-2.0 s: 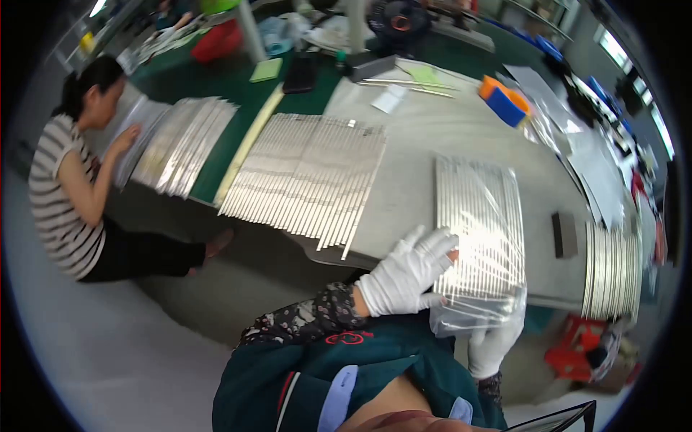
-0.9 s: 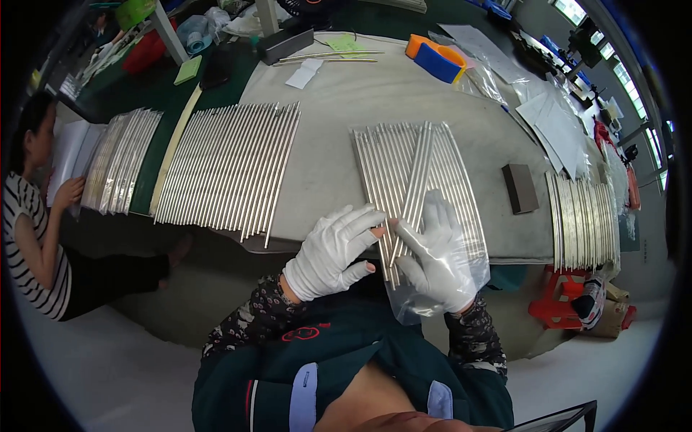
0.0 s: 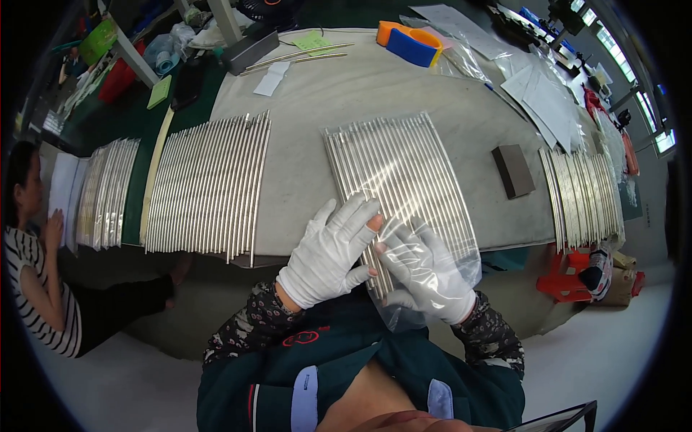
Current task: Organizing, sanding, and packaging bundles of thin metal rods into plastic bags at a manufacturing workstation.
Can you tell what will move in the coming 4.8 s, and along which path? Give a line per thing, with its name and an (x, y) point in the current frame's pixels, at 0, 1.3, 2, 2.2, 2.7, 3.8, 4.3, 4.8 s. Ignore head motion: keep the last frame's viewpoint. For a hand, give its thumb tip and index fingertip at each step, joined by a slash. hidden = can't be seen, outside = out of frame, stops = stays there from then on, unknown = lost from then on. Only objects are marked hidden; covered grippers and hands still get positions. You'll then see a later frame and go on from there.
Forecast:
clear plastic bag of metal rods: (402, 205) (406, 217) (407, 219) (406, 224) (401, 217) (400, 204) (396, 225) (395, 217)
left hand: (382, 273)/(380, 214) (375, 307)/(374, 308) (354, 324)/(361, 334) (345, 333)/(343, 338) (327, 310)/(323, 312) (361, 261)/(365, 280) (341, 263)/(363, 281) (352, 264)/(375, 283)
right hand: (385, 300)/(383, 245) (449, 299)/(459, 306) (479, 304)/(488, 290) (443, 303)/(432, 300) (389, 291)/(381, 289) (449, 243)/(440, 258) (449, 258)/(427, 258) (442, 253)/(436, 269)

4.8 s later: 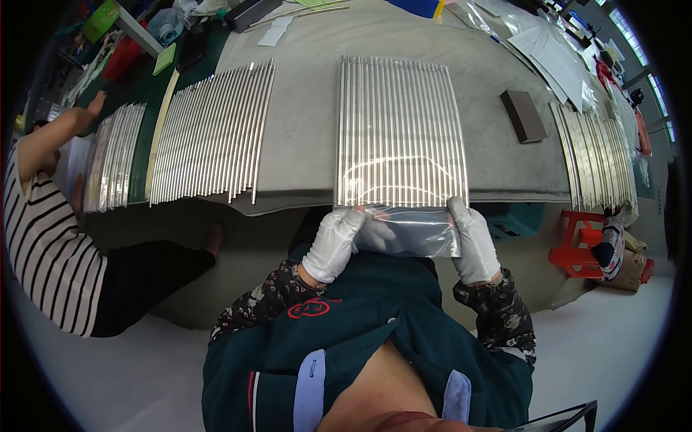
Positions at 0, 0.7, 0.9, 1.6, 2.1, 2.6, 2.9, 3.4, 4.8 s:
clear plastic bag of metal rods: (401, 149) (408, 138) (408, 138) (409, 137) (406, 136) (406, 134) (405, 136) (409, 140) (467, 159)
left hand: (358, 203)/(383, 227) (364, 255)/(340, 253) (387, 257)/(401, 225) (384, 244)/(374, 239) (382, 243)/(372, 238) (390, 247)/(380, 243) (387, 230)/(378, 191) (394, 268)/(411, 217) (471, 92)/(472, 100)
right hand: (453, 197)/(447, 214) (427, 272)/(431, 273) (406, 270)/(408, 267) (403, 261)/(398, 241) (402, 253)/(393, 235) (390, 226)/(392, 188) (392, 230)/(389, 192) (385, 237)/(387, 242) (495, 200)/(488, 202)

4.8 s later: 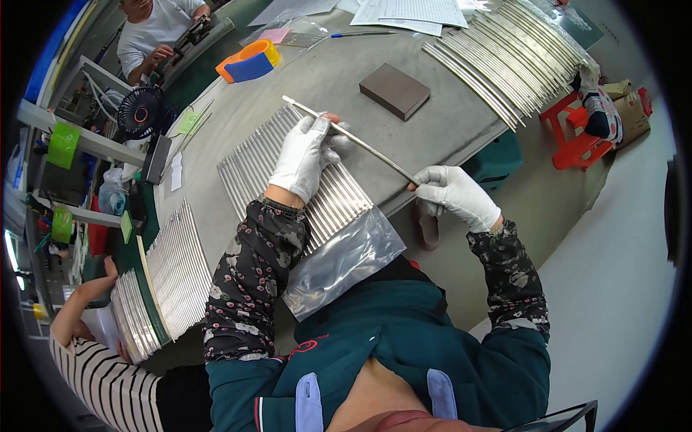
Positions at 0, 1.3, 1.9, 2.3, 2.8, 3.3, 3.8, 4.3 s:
dark brown sanding block: (395, 91) (409, 180) (443, 153) (421, 179) (439, 166) (438, 143) (440, 137) (420, 134)
left hand: (324, 116)/(335, 119) (331, 119)/(332, 124) (329, 119)/(330, 122) (329, 120)/(330, 123) (329, 121)/(329, 123) (332, 122)/(333, 124) stops
right hand: (417, 190)/(414, 195) (413, 211)/(406, 171) (438, 176)/(440, 139) (422, 210)/(415, 173) (434, 194)/(434, 156) (431, 165)/(433, 130) (437, 160)/(440, 122) (421, 161)/(419, 122)

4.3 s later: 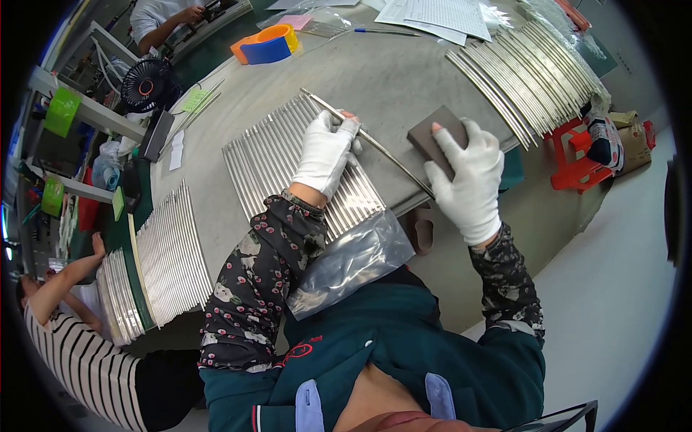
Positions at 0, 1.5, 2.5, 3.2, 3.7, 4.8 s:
clear plastic bag of metal rods: (330, 205) (330, 205) (299, 193) (319, 183) (321, 187) (313, 190)
single thin metal rod: (368, 138) (372, 136) (369, 244) hidden hidden hidden
dark brown sanding block: (440, 140) (432, 93) (436, 107) stops
left hand: (356, 117)/(353, 120) (359, 111)/(357, 116) (330, 285)/(325, 290) (315, 303)/(307, 305) (282, 282)/(304, 272) (326, 260)/(306, 209)
right hand: (437, 167)/(441, 128) (424, 115)/(428, 79) (417, 296)/(410, 294) (324, 256)/(327, 244) (358, 283)/(354, 278) (274, 51)/(259, 31)

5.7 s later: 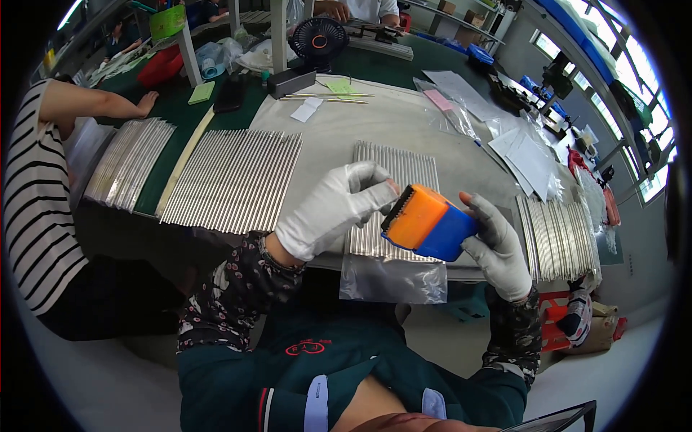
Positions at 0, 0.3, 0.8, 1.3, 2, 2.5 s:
orange and blue tape dispenser: (429, 224) (425, 220) (461, 214) (437, 159) (469, 162) (466, 172)
strip of clear tape: hidden (359, 179) (345, 160) (360, 125) (467, 212) (377, 323)
left hand: (385, 183)/(387, 187) (346, 147)/(347, 153) (242, 107)/(243, 113) (297, 103)/(284, 107) (394, 182)/(467, 188) (294, 321)/(301, 309)
right hand: (464, 245)/(468, 192) (445, 261)/(443, 210) (470, 250)/(484, 198) (449, 180)/(446, 153) (475, 149)/(383, 162) (462, 334)/(461, 331)

